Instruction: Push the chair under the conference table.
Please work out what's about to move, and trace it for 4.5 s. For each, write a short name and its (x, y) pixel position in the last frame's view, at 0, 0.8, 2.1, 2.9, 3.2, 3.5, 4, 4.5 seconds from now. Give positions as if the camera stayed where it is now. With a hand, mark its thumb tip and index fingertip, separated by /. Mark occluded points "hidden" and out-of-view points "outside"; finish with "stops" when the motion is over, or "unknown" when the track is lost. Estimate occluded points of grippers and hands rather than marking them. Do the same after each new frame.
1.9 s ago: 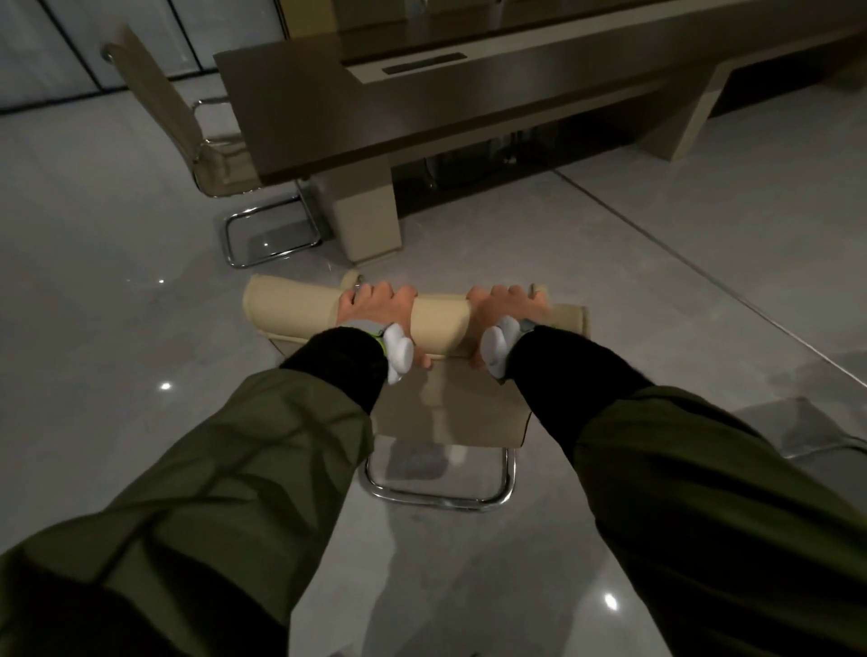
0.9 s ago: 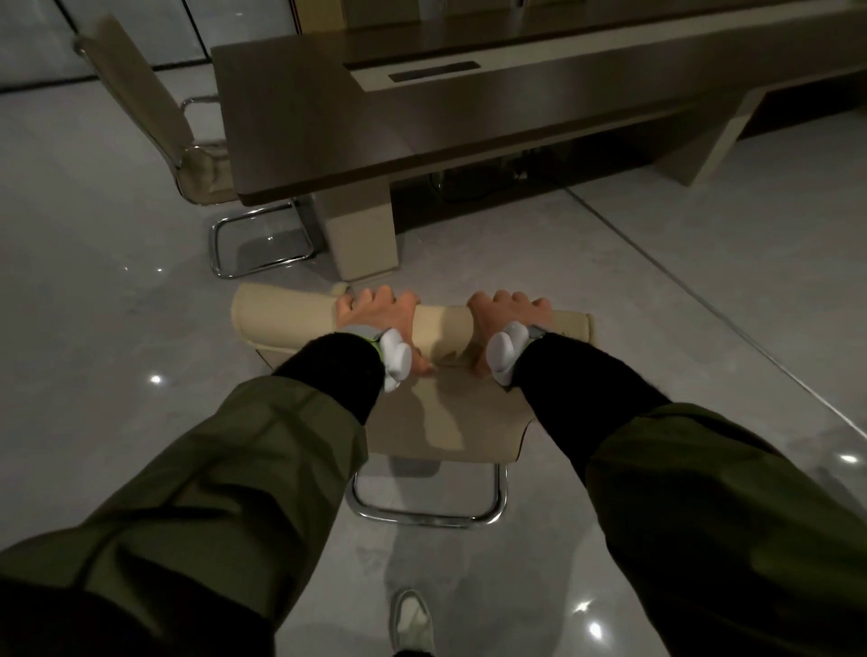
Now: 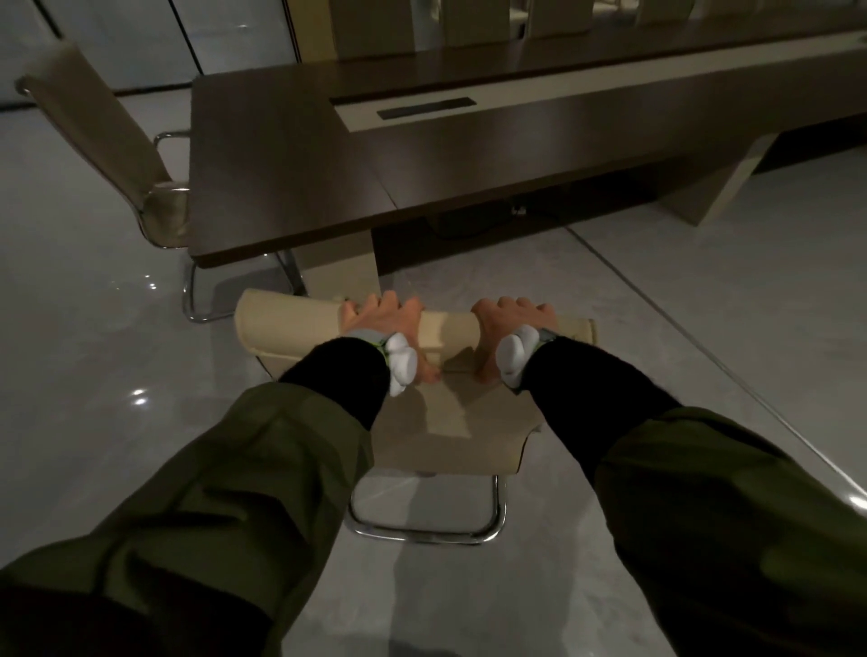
beige chair with chrome frame: (433, 404) (553, 301) (561, 190) (571, 159) (559, 151) (541, 143) (525, 135) (527, 137)
left hand: (438, 380)/(418, 321) (536, 296)/(503, 258) (538, 195)/(515, 168) (550, 164)/(521, 145) (539, 158)/(510, 139) (523, 149)/(497, 131) (513, 137)/(486, 121) (514, 140)/(488, 121)
right hand: (475, 363)/(481, 322) (559, 276)/(552, 243) (571, 196)/(544, 164) (566, 154)/(555, 138) (559, 149)/(542, 129) (540, 148)/(526, 127) (527, 142)/(513, 120) (532, 146)/(528, 127)

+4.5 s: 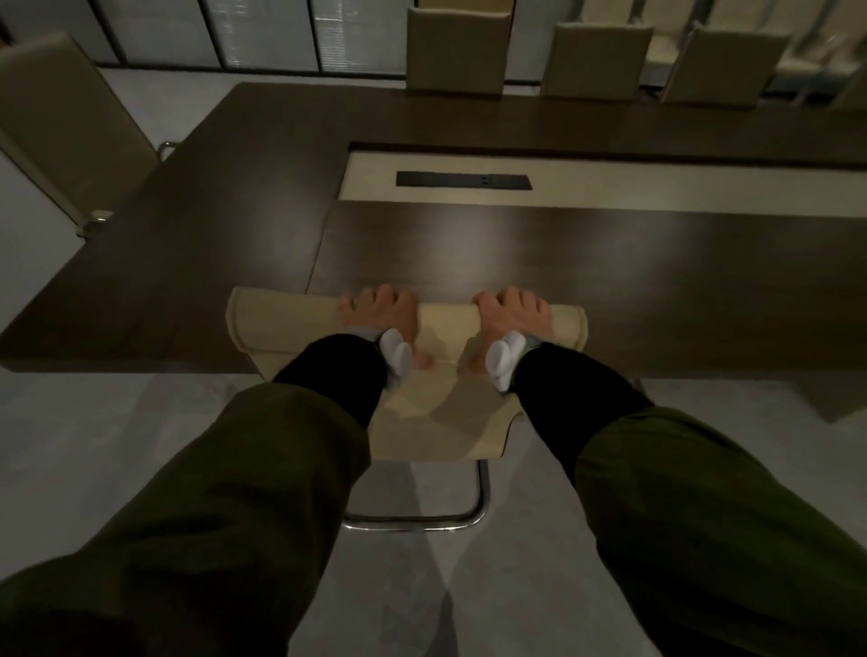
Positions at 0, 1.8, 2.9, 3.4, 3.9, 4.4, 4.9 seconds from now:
beige chair with chrome frame: (428, 393) (517, 443) hidden hidden hidden hidden hidden
right hand: (472, 378)/(483, 335) outside unknown

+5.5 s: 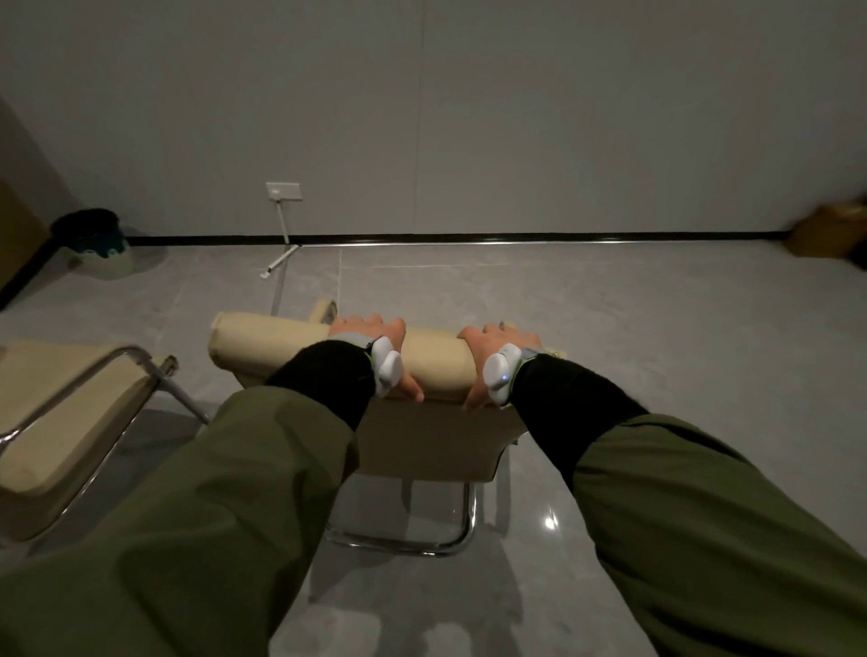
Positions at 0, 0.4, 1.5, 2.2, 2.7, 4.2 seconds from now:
beige chair with chrome frame: (420, 420) (427, 429) (472, 537) (507, 567) (587, 623) outside
left hand: (422, 398)/(390, 341) (418, 406)/(385, 353) (443, 491)/(376, 453) (464, 538)/(379, 503) (537, 597)/(438, 599) outside
right hand: (467, 405)/(465, 344) (465, 418)/(465, 351) (499, 466)/(465, 412) (510, 500)/(465, 443) (564, 524)/(504, 487) outside

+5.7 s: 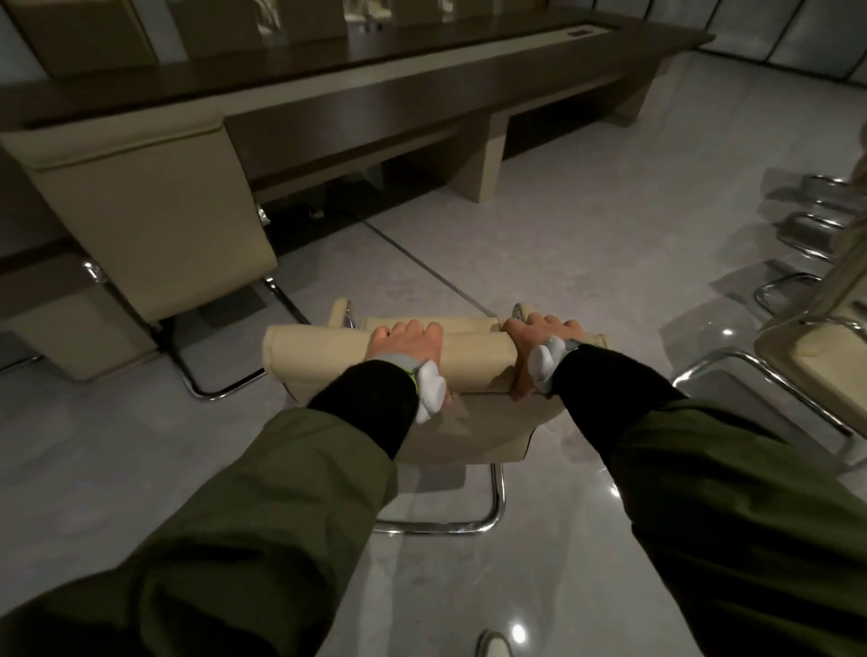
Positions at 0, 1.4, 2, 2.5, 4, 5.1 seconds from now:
beige chair with chrome frame: (454, 406) (441, 284) (413, 237) (416, 202) (388, 136) (368, 111)
left hand: (441, 398)/(429, 347) (442, 266)/(418, 234) (412, 224)/(393, 199) (416, 189)/(391, 167) (387, 121)/(363, 110) (364, 100)/(341, 89)
right hand: (512, 400)/(505, 336) (485, 253)/(471, 233) (448, 221)/(437, 192) (443, 185)/(431, 163) (407, 121)/(394, 108) (379, 95)/(362, 89)

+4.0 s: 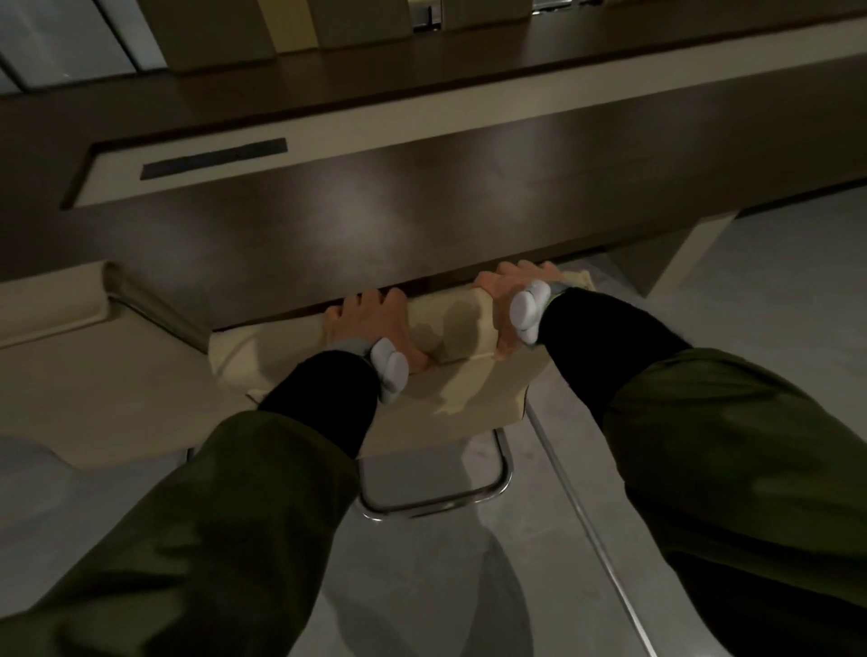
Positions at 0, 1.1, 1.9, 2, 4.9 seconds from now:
beige chair with chrome frame: (433, 382) (439, 264) (440, 269) (442, 269) hidden
left hand: (436, 361)/(402, 306) (433, 247)/(400, 210) (429, 251)/(399, 221) (424, 250)/(397, 219) unknown
right hand: (492, 352)/(479, 298) (474, 230)/(451, 203) (480, 237)/(472, 196) (472, 230)/(474, 191) outside

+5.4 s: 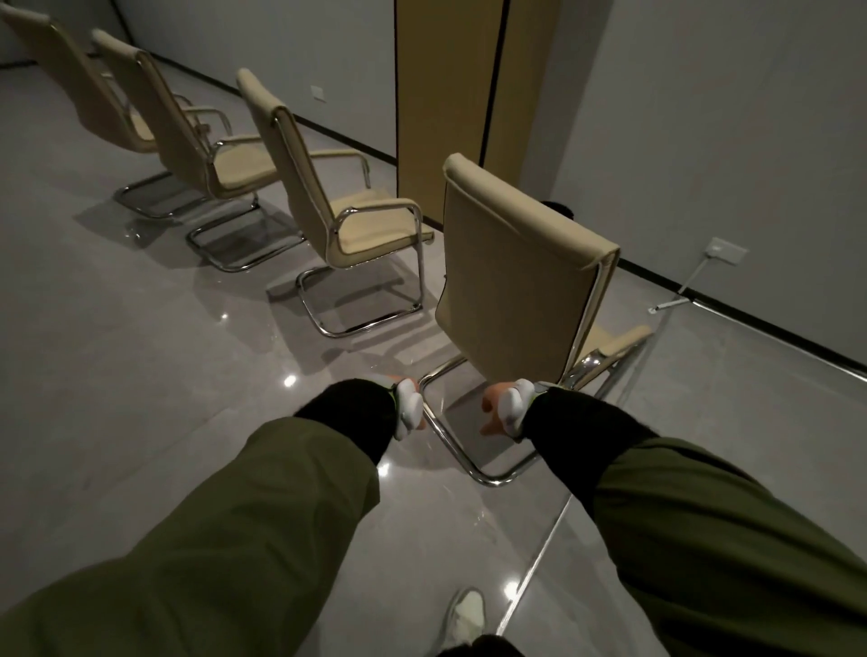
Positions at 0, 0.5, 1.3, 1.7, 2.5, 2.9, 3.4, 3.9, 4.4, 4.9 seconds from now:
beige chair with chrome frame: (522, 298) (522, 298) (511, 319) (521, 328) (511, 335) (483, 339) (458, 344) (433, 355) (382, 372) (330, 389)
right hand: (476, 418)/(485, 406) (486, 311)/(489, 298) (526, 254)/(540, 205) (524, 247)/(549, 217) (512, 254)/(535, 224) (517, 269)/(521, 234) (489, 279)/(488, 242) (438, 295)/(439, 253) (365, 316)/(364, 268) (319, 334)/(299, 285)

